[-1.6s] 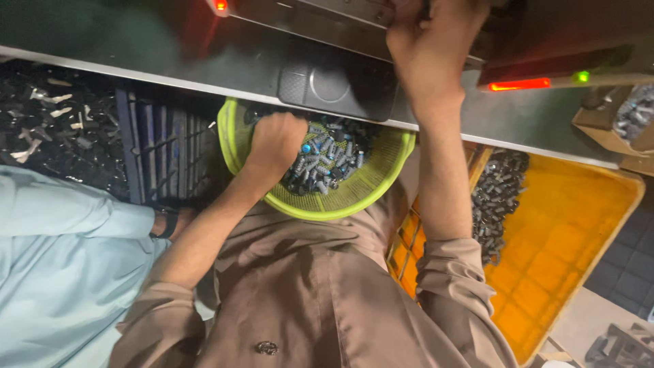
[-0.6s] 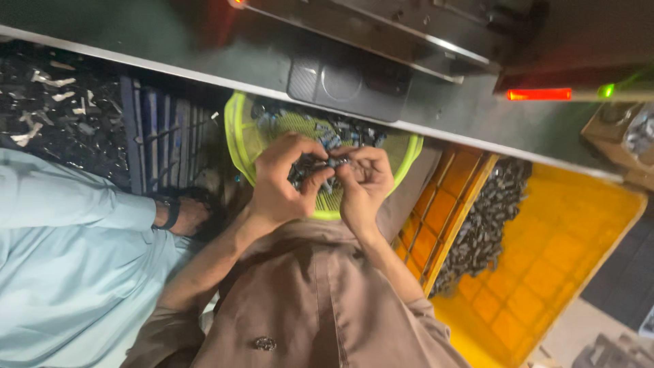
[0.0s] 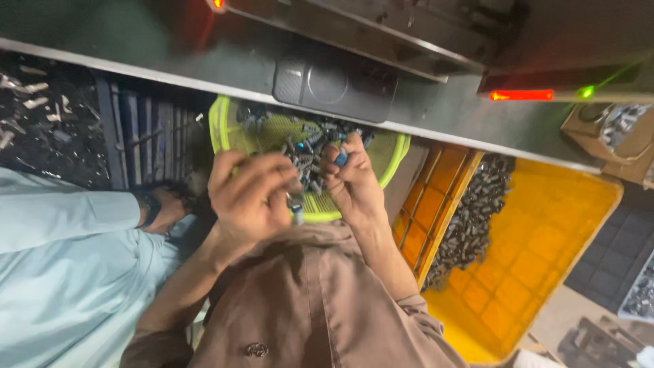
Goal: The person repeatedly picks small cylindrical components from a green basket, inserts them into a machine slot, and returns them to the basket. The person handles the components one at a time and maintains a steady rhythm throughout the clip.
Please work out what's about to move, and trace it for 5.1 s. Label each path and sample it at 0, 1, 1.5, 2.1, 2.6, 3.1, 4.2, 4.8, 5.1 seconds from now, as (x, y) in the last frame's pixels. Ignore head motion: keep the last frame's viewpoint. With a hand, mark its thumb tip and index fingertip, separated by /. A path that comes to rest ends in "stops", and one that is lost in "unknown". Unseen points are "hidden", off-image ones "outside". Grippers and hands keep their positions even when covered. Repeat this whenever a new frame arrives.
small grey-blue cylindrical component: hidden hidden (328, 159) (365, 146) outside hidden hidden hidden hidden
small grey-blue cylindrical component: hidden hidden hidden hidden hidden (320, 153) (333, 184) (329, 200) (352, 148)
thin dark metal strips: hidden hidden hidden (256, 161) (267, 156) (276, 159) hidden hidden (261, 176)
left hand: (285, 188)/(289, 180) (274, 176)/(279, 181) (312, 170)/(304, 157) (270, 159)/(259, 156) (277, 158)/(264, 150) (284, 164)/(278, 150) (318, 192)/(312, 176) (314, 198)/(312, 195) (289, 176)/(276, 165)
right hand: (345, 159)/(351, 146) (308, 150)/(298, 129) (336, 159)/(342, 150) (369, 151)/(382, 134) outside (314, 154)/(315, 145) (337, 188)/(354, 171) (331, 195)/(347, 189) (349, 153)/(365, 135)

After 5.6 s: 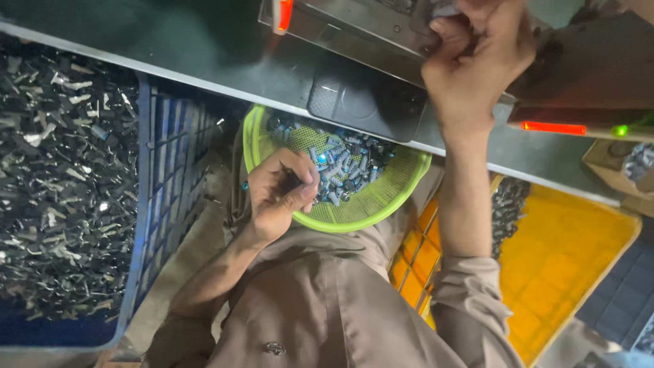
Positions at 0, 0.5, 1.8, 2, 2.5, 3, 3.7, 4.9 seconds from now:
thin dark metal strips: (293, 182) (307, 183) hidden hidden hidden hidden hidden hidden
left hand: (313, 189)/(304, 180) (326, 188)/(321, 174) (302, 161)/(311, 129) (314, 141)/(328, 114) (301, 207)/(326, 181) (321, 201)/(320, 195) (342, 192)/(342, 176) (349, 139)/(356, 131)
right hand: (459, 19)/outside (342, 179)/(344, 174) (335, 162)/(333, 133) (344, 136)/(362, 122) (346, 208)/(341, 186) (357, 162)/(346, 138) (359, 194)/(365, 185) (450, 10)/(446, 18)

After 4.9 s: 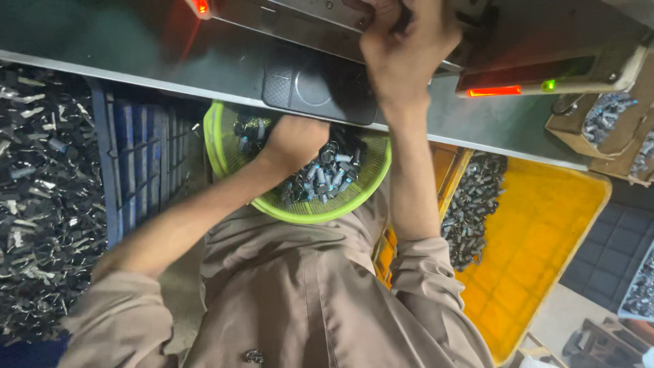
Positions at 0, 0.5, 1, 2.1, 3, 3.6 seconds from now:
left hand: (317, 129)/(324, 121) (295, 143)/(300, 136) (300, 186)/(297, 173) (294, 195)/(291, 200) (298, 179)/(294, 184) (304, 173)/(300, 156)
right hand: outside (381, 61)/(375, 57) (322, 183)/(327, 173) (411, 19)/(418, 22) unknown

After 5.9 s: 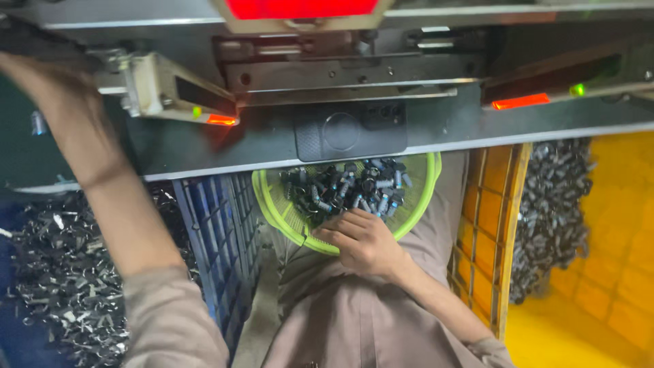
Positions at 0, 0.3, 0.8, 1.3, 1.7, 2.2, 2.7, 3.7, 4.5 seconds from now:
small grey-blue cylindrical component: hidden (211, 169) (302, 152) (310, 109) (322, 151) (311, 133) (153, 205) hidden hidden
small grey-blue cylindrical component: hidden hidden hidden hidden hidden hidden hidden (372, 209) (380, 231)
left hand: outside (204, 169)/(217, 159) (294, 141)/(296, 136) (314, 99)/(298, 102) (335, 124)/(320, 114) (327, 132)/(313, 119) (160, 197)/(149, 181) (357, 215)/(352, 210) (372, 236)/(371, 228)
right hand: (343, 245)/(321, 231) (336, 237)/(317, 227) (341, 242)/(323, 234) (343, 245)/(334, 237) (342, 244)/(328, 235) (343, 241)/(328, 231) (371, 210)/(356, 198) (379, 212)/(388, 197) (379, 238)/(393, 217)

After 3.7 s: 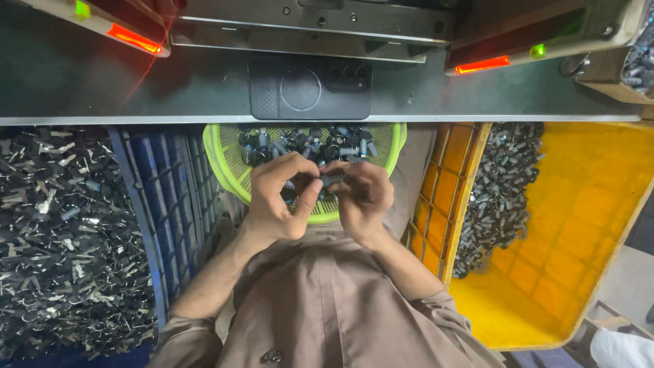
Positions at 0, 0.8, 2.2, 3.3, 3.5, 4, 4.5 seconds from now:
small grey-blue cylindrical component: (331, 179) (337, 201) (335, 209) (372, 31) outside hidden hidden
small grey-blue cylindrical component: hidden hidden hidden hidden hidden (320, 175) (335, 160)
thin dark metal strips: hidden (279, 216) (290, 213) (219, 98) (220, 95) hidden hidden
left hand: (315, 184)/(310, 178) (328, 205)/(326, 196) (320, 206)/(328, 199) (250, 80)/(239, 101) (251, 74)/(237, 98) (263, 153)/(284, 143) (306, 178)/(308, 162)
right hand: (339, 183)/(348, 168) (336, 208)/(352, 188) (338, 212)/(349, 196) (386, 40)/(388, 21) outside (305, 166)/(305, 149) (337, 159)/(353, 148)

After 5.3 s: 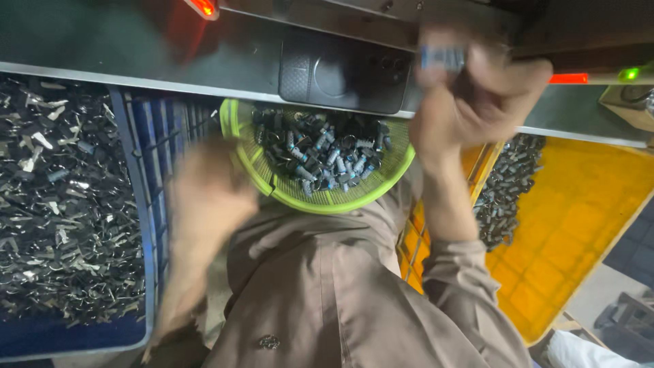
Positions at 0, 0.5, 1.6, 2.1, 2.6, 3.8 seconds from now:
left hand: (244, 163)/(232, 144) (325, 152)/(315, 141) (327, 195)/(323, 190) (281, 185)/(300, 189) (291, 182)/(302, 188) (42, 261)/(119, 319)

